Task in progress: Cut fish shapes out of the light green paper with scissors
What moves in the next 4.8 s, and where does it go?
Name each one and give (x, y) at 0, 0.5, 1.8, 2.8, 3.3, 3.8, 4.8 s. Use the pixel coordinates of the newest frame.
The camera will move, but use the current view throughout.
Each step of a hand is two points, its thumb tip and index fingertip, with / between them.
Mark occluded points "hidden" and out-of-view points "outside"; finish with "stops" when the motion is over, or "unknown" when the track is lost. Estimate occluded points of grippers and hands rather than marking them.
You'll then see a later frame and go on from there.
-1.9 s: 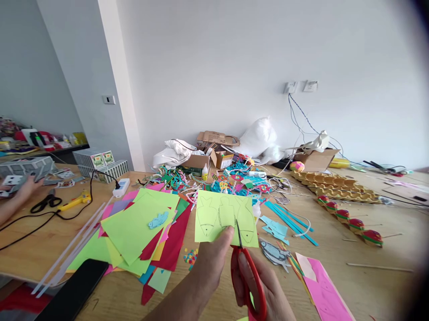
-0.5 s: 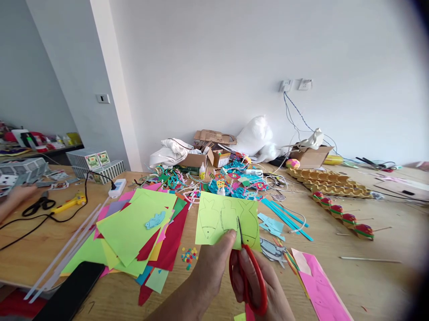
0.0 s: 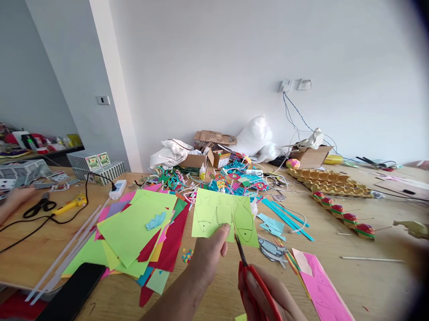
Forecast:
red-handled scissors: (256, 269) (265, 273) (256, 261) (260, 261) (258, 276) (251, 286) (272, 260)
light green paper with fish outlines: (224, 217) (223, 217) (231, 226) (235, 231) (235, 251) (231, 264) (236, 236)
left hand: (229, 224)/(230, 226) (233, 225)/(234, 225) (246, 237)/(246, 247) (251, 243)/(251, 267) (255, 262)/(254, 291) (249, 274)/(249, 286) (234, 240)/(233, 233)

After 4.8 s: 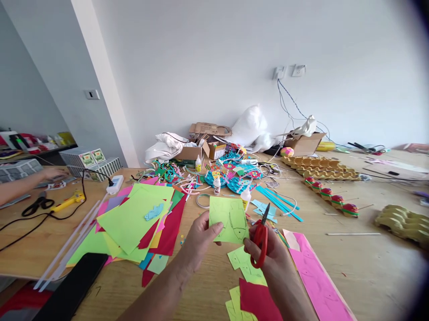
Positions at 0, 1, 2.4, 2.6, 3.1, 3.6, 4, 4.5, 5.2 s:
red-handled scissors: (260, 237) (232, 251) (233, 250) (234, 250) (236, 251) (237, 250) (237, 251) (236, 255) (240, 257)
light green paper with fish outlines: (228, 219) (215, 194) (222, 200) (224, 203) (225, 204) (227, 206) (230, 209) (228, 212) (230, 215)
left hand: (225, 222)/(225, 217) (215, 200)/(218, 195) (220, 205)/(221, 205) (222, 206)/(223, 206) (225, 208)/(227, 208) (228, 210)/(231, 209) (229, 214)/(232, 213) (226, 209)/(229, 211) (229, 211)/(234, 209)
right hand: (243, 236)/(250, 233) (223, 244)/(228, 263) (222, 240)/(226, 261) (225, 238)/(226, 259) (227, 241)/(225, 258) (228, 238)/(226, 258) (230, 239)/(229, 263) (228, 242)/(225, 261) (234, 240)/(228, 264)

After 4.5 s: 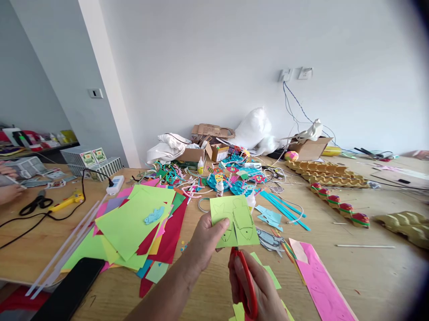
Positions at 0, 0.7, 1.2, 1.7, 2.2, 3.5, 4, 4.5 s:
red-handled scissors: (243, 269) (247, 272) (246, 273) (249, 274) (249, 274) (253, 276) stops
light green paper with fish outlines: (234, 221) (236, 224) (236, 225) (238, 226) (238, 226) (236, 229) (238, 232) (235, 232)
left hand: (231, 218)/(235, 219) (235, 220)/(240, 218) (236, 222)/(241, 218) (238, 223)/(242, 218) (237, 223)/(242, 217) (239, 226)/(246, 221) (242, 231)/(250, 227) (240, 231)/(249, 226)
right hand: (234, 255)/(230, 275) (241, 254)/(233, 279) (240, 254)/(230, 275) (241, 256)/(233, 278) (240, 257)/(234, 281) (241, 259)/(237, 284) (250, 266)/(244, 287) (243, 265)/(245, 291)

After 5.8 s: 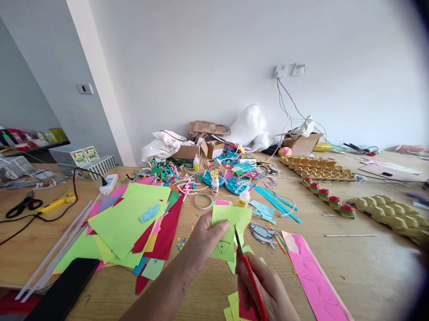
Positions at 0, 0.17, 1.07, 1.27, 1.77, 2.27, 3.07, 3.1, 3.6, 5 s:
red-handled scissors: (247, 270) (247, 270) (249, 271) (252, 270) (257, 274) (257, 279) (253, 237) (253, 237) (258, 236) hidden
light green paper with fish outlines: (228, 231) (228, 233) (235, 239) (242, 243) (255, 253) (263, 266) (233, 294) (232, 293) (224, 275) outside
left hand: (234, 221)/(239, 218) (235, 223)/(240, 220) (237, 230)/(243, 224) (243, 234)/(249, 229) (251, 243)/(254, 240) (250, 252)/(250, 251) (226, 285)/(238, 271) (225, 286)/(237, 272) (226, 259)/(227, 246) (239, 288)/(236, 283)
right hand: (236, 259)/(240, 285) (236, 259)/(238, 284) (239, 259)/(242, 288) (242, 258)/(242, 285) (251, 257)/(249, 284) (249, 263)/(247, 291) (248, 238)/(257, 244) (248, 239)/(256, 245) (247, 236)/(250, 238) unknown

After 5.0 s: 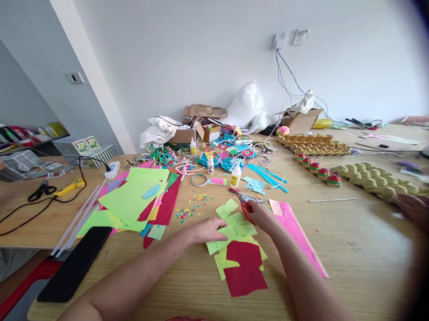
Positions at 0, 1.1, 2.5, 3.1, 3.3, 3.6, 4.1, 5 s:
red-handled scissors: hidden hidden hidden (252, 202) (253, 200) (245, 186) (234, 179) (237, 185)
light green paper with fish outlines: (217, 243) (222, 229) (222, 229) (222, 229) (222, 229) (222, 229) (222, 229) hidden
light green paper piece with one fish: (227, 209) (226, 207) (229, 224) (213, 203) (207, 188) (214, 182) (214, 172) (201, 164)
left hand: (227, 240)/(225, 237) (233, 203)/(233, 205) (234, 222)/(230, 227) (219, 195)/(217, 201) (211, 179)/(206, 186) (214, 172)/(210, 180) (210, 165)/(214, 171) (212, 168)/(211, 172)

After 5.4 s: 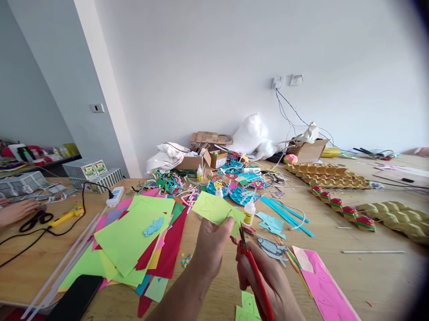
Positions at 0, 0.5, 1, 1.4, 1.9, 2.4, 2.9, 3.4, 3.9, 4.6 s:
red-handled scissors: (251, 265) (255, 267) (258, 269) (259, 271) (260, 272) (264, 275) (267, 276) stops
light green paper piece with one fish: (219, 211) (225, 215) (227, 216) (228, 216) (229, 217) (232, 220) (236, 223) stops
left hand: (235, 218)/(233, 225) (241, 222)/(239, 229) (244, 223)/(244, 232) (244, 225)/(246, 232) (245, 227)/(246, 234) (247, 229)/(249, 238) (251, 233)/(255, 239) (251, 234)/(253, 238) (248, 229)/(250, 231) (249, 231)/(252, 233)
right hand: (236, 252)/(241, 273) (241, 252)/(244, 278) (244, 254)/(247, 283) (247, 257)/(248, 286) (248, 259)/(250, 288) (250, 262)/(251, 289) (254, 262)/(254, 289) (255, 263)/(257, 290) (253, 264)/(254, 290) (254, 264)/(258, 293)

